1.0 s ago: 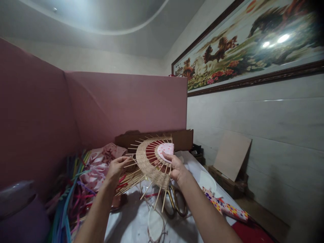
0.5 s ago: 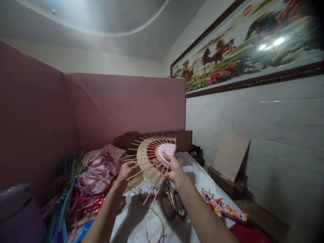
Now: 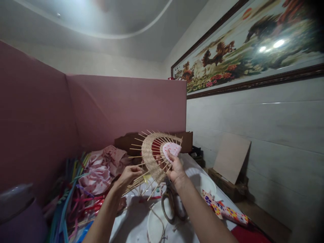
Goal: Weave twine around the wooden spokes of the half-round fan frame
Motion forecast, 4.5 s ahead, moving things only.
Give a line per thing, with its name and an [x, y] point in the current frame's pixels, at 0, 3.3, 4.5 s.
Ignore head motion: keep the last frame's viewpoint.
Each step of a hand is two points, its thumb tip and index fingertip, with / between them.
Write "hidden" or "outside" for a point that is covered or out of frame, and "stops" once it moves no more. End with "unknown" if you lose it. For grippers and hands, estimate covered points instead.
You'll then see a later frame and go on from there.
half-round woven fan frame: [159, 155] hidden [171, 144]
strand of jute twine: [141, 167] [140, 151] [139, 152]
left hand: [144, 173]/[143, 176] [136, 160]/[136, 161] [133, 159]/[132, 162]

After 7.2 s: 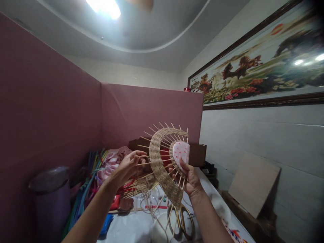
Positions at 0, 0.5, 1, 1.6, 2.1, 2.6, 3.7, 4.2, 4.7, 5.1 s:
half-round woven fan frame: [169, 159] [164, 164] [163, 186] [162, 199] [160, 203] [159, 207] [158, 207] [157, 212] [155, 218] [159, 219]
strand of jute twine: [144, 158] [138, 168] [139, 186] [134, 203] [132, 202] [131, 197] [122, 195] [125, 198] [120, 195] [120, 196]
left hand: [139, 156]/[147, 155] [135, 165]/[134, 168] [139, 184]/[139, 185] [136, 203]/[134, 198] [135, 202]/[134, 202] [130, 199]/[131, 199] [119, 197]/[118, 198] [123, 199]/[124, 200] [120, 198]/[121, 198] [120, 198]/[118, 200]
right hand: [178, 159]/[175, 162] [175, 163]/[170, 167] [177, 184]/[170, 192] [175, 196]/[168, 205] [173, 199]/[166, 209] [172, 201]/[165, 210] [171, 205]/[167, 220] [170, 208]/[166, 225] [169, 210]/[166, 228] [172, 211]/[166, 225]

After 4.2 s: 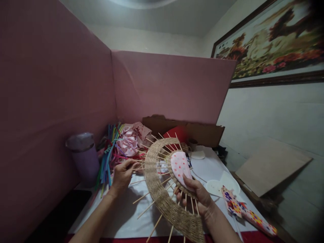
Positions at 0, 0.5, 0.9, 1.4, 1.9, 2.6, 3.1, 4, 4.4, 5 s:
half-round woven fan frame: [168, 177] [166, 180] [170, 182] [170, 182] [167, 185] [162, 190] [160, 190] [158, 192] [161, 195] [166, 200]
strand of jute twine: [140, 163] [136, 161] [136, 161] [135, 160] [134, 160] [130, 157] [131, 160] [126, 160] [130, 160] [129, 159]
left hand: [139, 164]/[139, 164] [136, 162]/[137, 163] [136, 163]/[134, 164] [134, 161]/[133, 163] [135, 161]/[136, 163] [130, 160]/[127, 162] [131, 160]/[129, 163] [129, 159]/[129, 159] [133, 160]/[133, 161] [130, 163]/[128, 163]
right hand: [181, 175]/[176, 187] [179, 177]/[176, 189] [182, 178]/[176, 187] [183, 181]/[178, 190] [182, 185]/[177, 196] [179, 191]/[173, 198] [181, 196]/[168, 194] [181, 198]/[165, 202] unknown

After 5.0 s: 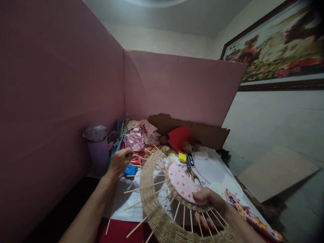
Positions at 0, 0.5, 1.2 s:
half-round woven fan frame: [170, 192] [163, 194] [162, 196]
left hand: [137, 157]/[135, 157] [136, 158]/[131, 162] [141, 156]/[136, 161]
right hand: [193, 195]/[182, 204] [199, 212]/[174, 202] [196, 213]/[172, 200]

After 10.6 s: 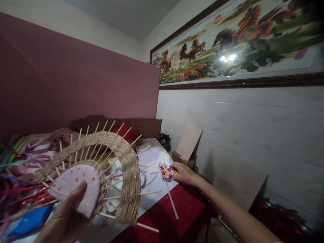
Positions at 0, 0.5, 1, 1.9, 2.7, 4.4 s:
half-round woven fan frame: [95, 174] [98, 176] [97, 173] [100, 177] [103, 180] [107, 183]
floral patterned glue gun: [169, 172] [165, 169] [165, 169] [165, 169] [156, 169] [154, 174]
left hand: [88, 187]/[88, 175] [94, 186]/[94, 176] [94, 187]/[94, 176] [98, 188]/[98, 177] [100, 190]/[99, 181] [96, 184]/[105, 188]
right hand: [172, 177]/[169, 169] [174, 165]/[173, 161] unknown

